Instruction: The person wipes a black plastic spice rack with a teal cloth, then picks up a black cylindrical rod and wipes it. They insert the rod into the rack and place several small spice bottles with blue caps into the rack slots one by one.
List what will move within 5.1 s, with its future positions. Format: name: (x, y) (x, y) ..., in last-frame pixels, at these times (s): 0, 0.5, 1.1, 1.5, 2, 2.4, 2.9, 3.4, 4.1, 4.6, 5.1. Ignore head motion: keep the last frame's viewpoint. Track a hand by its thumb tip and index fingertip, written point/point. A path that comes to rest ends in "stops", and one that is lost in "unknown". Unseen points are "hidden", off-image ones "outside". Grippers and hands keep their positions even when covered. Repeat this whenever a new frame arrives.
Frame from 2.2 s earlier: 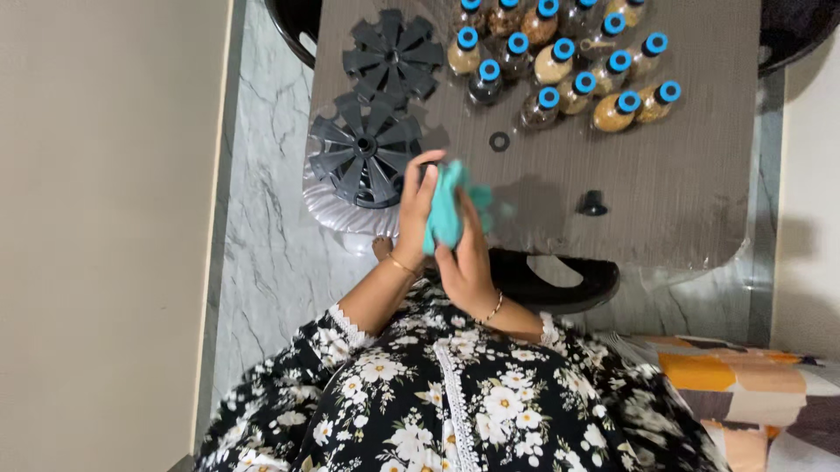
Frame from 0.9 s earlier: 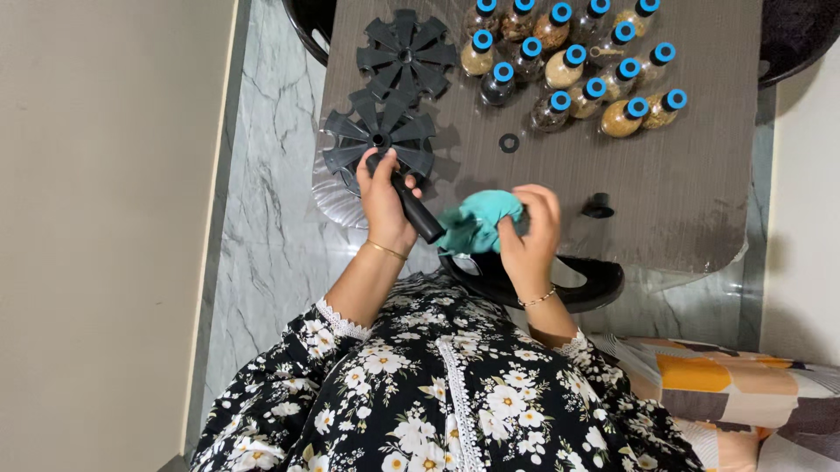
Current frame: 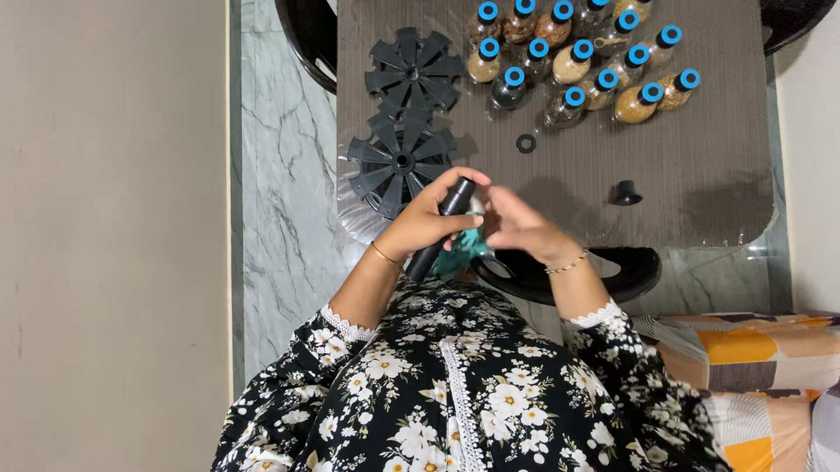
teal cloth: (463, 246) (459, 232) (433, 278) (441, 238) (448, 245) (473, 233) (462, 242) (502, 203) (499, 203) (496, 220) (471, 224)
black cylindrical rod: (440, 231) (417, 199) (399, 201) (404, 188) (413, 184) (419, 182) (427, 174) (471, 152) (521, 230) (500, 245) (492, 245)
left hand: (479, 222)/(482, 182) (406, 147)/(405, 145) (372, 155)/(367, 135) (359, 138)/(383, 142) (404, 137)/(407, 154) (425, 139)/(425, 160) (429, 143)/(433, 172) (446, 156)/(485, 169) (530, 217)/(531, 232) (516, 243)/(487, 246) (517, 267)/(480, 252)
right hand: (493, 237)/(478, 204) (463, 223)/(458, 212) (420, 287)/(425, 276) (432, 248)/(437, 232) (429, 265)/(423, 239) (431, 250)/(434, 230) (442, 256)/(433, 223) (451, 242)/(466, 201) (576, 169)/(548, 176) (502, 243)/(506, 232) (498, 250)/(499, 238)

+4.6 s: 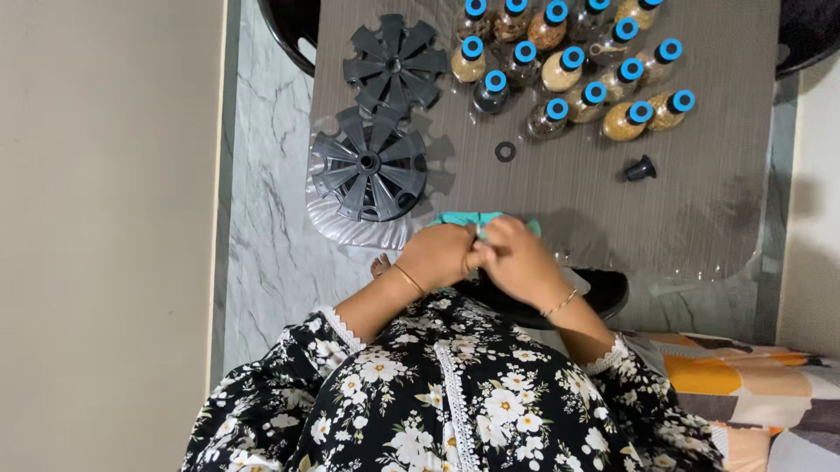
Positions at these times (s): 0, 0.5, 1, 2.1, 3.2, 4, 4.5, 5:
teal cloth: (478, 220) (453, 220) (512, 214) (561, 188) stops
black cylindrical rod: (478, 249) (470, 248) (423, 184) (419, 159) (398, 175) (406, 169) stops
black slotted rack disc: (394, 64) (394, 64) (394, 64) (394, 64) (413, 25) (380, 63) (381, 146) (391, 157)
left hand: (493, 249)/(465, 248) (493, 272)/(458, 253) (440, 194)/(427, 174) (413, 178)/(403, 151) (393, 181)/(391, 157) (405, 167)/(401, 143) (360, 160)/(366, 151) (366, 168)/(359, 150)
right hand: (479, 247)/(485, 237) (477, 252)/(479, 239) (558, 172)/(596, 166) (406, 165)/(410, 150) (407, 88)/(413, 31) (425, 155)/(388, 69) (404, 199)/(378, 114) (408, 209)/(383, 122)

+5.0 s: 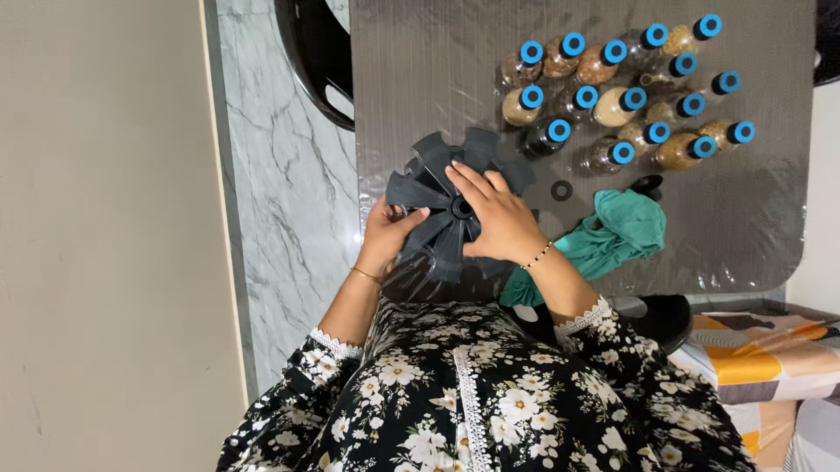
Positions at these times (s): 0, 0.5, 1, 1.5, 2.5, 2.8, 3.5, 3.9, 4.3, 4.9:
teal cloth: (604, 239) (604, 239) (604, 239) (604, 239) (604, 239) (604, 239) (567, 239) (540, 236) (547, 231) (534, 191)
black spice rack base with slotted tier: (449, 256) (449, 256) (449, 256) (449, 256) (449, 256) (449, 256) (459, 187) (451, 155) (430, 130) (430, 130)
black slotted rack disc: (461, 206) (472, 197) (472, 215) (487, 199) (477, 207) (477, 207) (458, 150) (433, 109) (431, 71) (431, 71)
small black washer ring: (560, 190) (560, 190) (559, 192) (558, 194) (479, 201) (480, 207) (460, 150) (446, 112) (431, 70) (431, 70)
black flared knob: (646, 186) (646, 186) (646, 186) (646, 186) (646, 186) (646, 186) (646, 186) (646, 186) (614, 175) (512, 168)
left hand: (425, 211)/(418, 193) (483, 222)/(467, 165) (483, 226)/(465, 180) (484, 233)/(465, 187) (469, 205)/(467, 185) (466, 207)/(470, 192) (459, 158)/(449, 142) (425, 125)/(416, 104) (461, 169)/(458, 130) (487, 180)/(486, 185)
right hand: (469, 252)/(449, 171) (461, 247)/(464, 168) (547, 179)/(540, 167) (546, 203)/(550, 181) (482, 198)/(477, 184) (483, 199)/(480, 190) (586, 177)/(616, 166) (586, 205)/(606, 188) (587, 191)/(607, 171) (551, 168)/(563, 158)

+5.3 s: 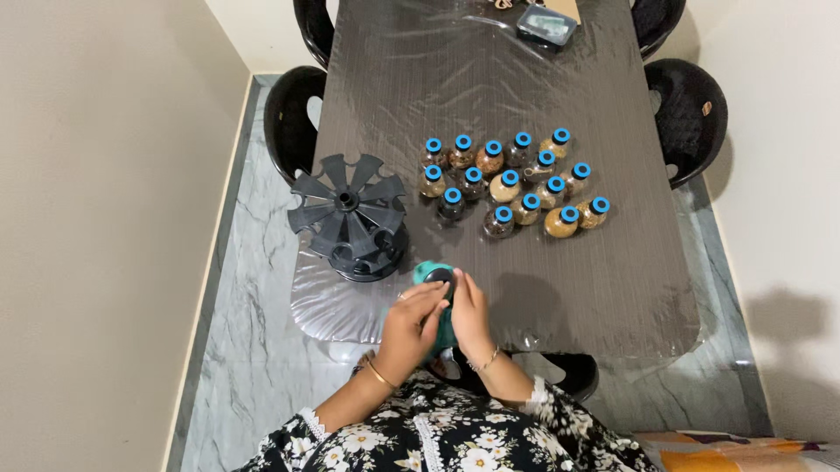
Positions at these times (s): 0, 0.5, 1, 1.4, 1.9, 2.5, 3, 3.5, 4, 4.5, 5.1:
teal cloth: (440, 308) (451, 346) (428, 350) (429, 296) (403, 342) (409, 360) (495, 285) (512, 307) (518, 301) (435, 324) (480, 305)
black flared knob: (440, 282) (437, 302) (426, 301) (407, 298) (406, 315) (392, 308) (373, 270) (395, 281) (391, 278) (401, 293) (424, 311)
left hand: (443, 303)/(444, 288) (437, 317)/(444, 308) (410, 295)/(423, 293) (410, 288)/(418, 276) (398, 281)/(398, 298) (390, 277)/(394, 290) (363, 255)/(375, 253) (387, 261)/(399, 252) (368, 259)/(382, 260) (390, 266)/(401, 276) (418, 280)/(423, 300)
right hand: (457, 273)/(445, 282) (432, 331)/(420, 307) (419, 314)/(418, 302) (424, 296)/(425, 289) (407, 348)/(405, 331) (406, 380)/(392, 348) (467, 277)/(473, 278) (391, 293)/(384, 252) (454, 297)/(470, 267) (448, 310)/(451, 296) (417, 336)/(429, 311)

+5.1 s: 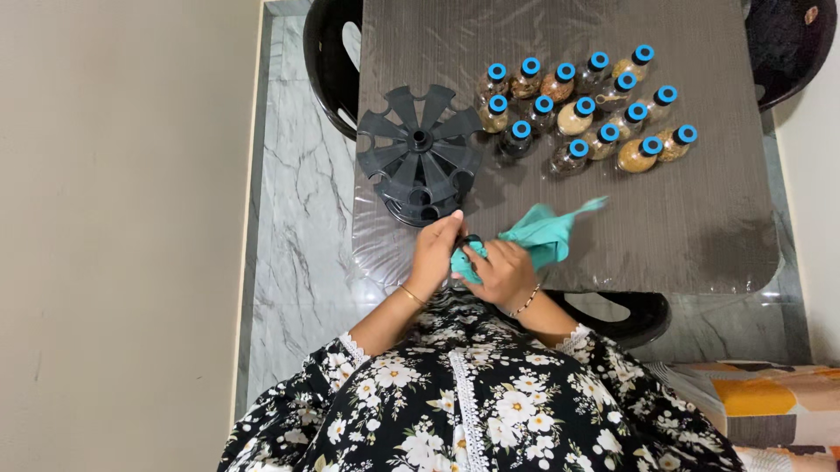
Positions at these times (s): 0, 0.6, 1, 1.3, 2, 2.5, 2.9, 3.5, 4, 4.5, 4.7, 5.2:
teal cloth: (525, 240) (482, 251) (482, 251) (482, 251) (482, 251) (524, 216) (610, 217) (664, 157) (692, 187) (610, 239) (594, 270) (613, 259)
black slotted rack disc: (420, 140) (420, 140) (434, 139) (438, 135) (443, 126) (480, 105) stops
black flared knob: (469, 245) (452, 224) (451, 125) (442, 130) (446, 121) (454, 93) stops
blue-capped bottle of brown spice: (568, 157) (568, 157) (568, 157) (568, 157) (568, 157) (568, 157) (568, 157) (623, 169) (630, 188) (644, 254) (570, 239) (554, 260)
left hand: (456, 216)/(462, 238) (435, 197)/(450, 200) (456, 179)/(422, 139) (465, 192)/(426, 140) (456, 181)/(426, 123) (509, 231)/(518, 218) (570, 187)/(560, 164) (572, 209)/(573, 195) (554, 195)/(556, 193) (584, 285)/(551, 238) (542, 235)/(529, 228) (493, 234)/(510, 221)
right hand: (457, 274)/(468, 248) (465, 239)/(463, 201) (447, 149)/(448, 107) (445, 152)/(441, 111) (440, 144)/(449, 105) (496, 236)/(515, 205) (607, 235)/(611, 221) (587, 210)/(593, 185) (594, 243)/(609, 212) (573, 249)/(559, 237) (529, 290)/(555, 249) (585, 232)/(575, 221)

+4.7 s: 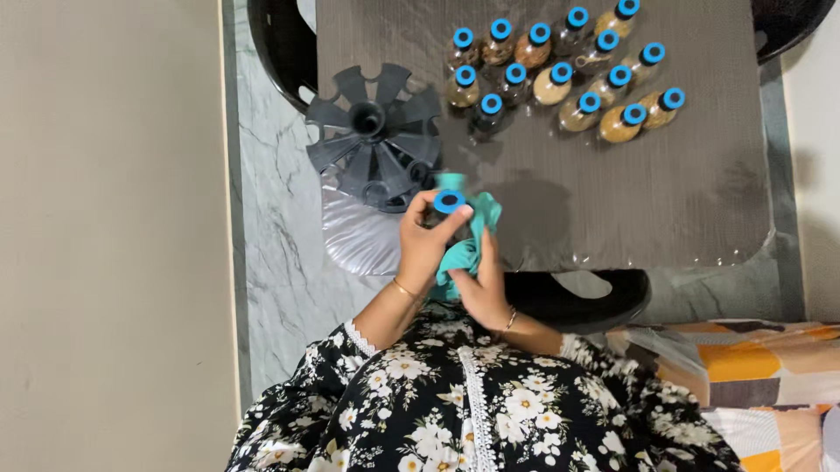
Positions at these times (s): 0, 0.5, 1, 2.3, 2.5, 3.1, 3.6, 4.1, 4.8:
teal cloth: (465, 246) (495, 232) (437, 275) (446, 140) (492, 102) (492, 102) (464, 96) (474, 134) (460, 178)
black slotted rack disc: (371, 130) (371, 130) (371, 130) (375, 77) (371, 81) (352, 72) stops
blue-capped bottle of brown spice: (446, 215) (434, 235) (424, 244) (406, 149) (392, 151) (372, 141) stops
blue-capped bottle of black spice: (486, 115) (486, 115) (486, 115) (486, 115) (486, 115) (460, 169) (441, 179) (420, 191) (427, 211)
left hand: (461, 210)/(451, 203) (404, 213)/(426, 198) (438, 232)/(424, 222) (422, 159)/(406, 101) (401, 171)/(398, 110) (461, 191)/(442, 141) (420, 168)/(442, 155) (426, 179)/(423, 171) (401, 178)/(411, 193)
right hand: (458, 266)/(482, 222) (516, 203)/(508, 192) (464, 250)/(478, 259) (420, 181)/(424, 145) (475, 137)/(488, 112) (479, 165)/(469, 139) (427, 194)/(430, 164) (414, 211)/(418, 178) (441, 198)/(451, 186)

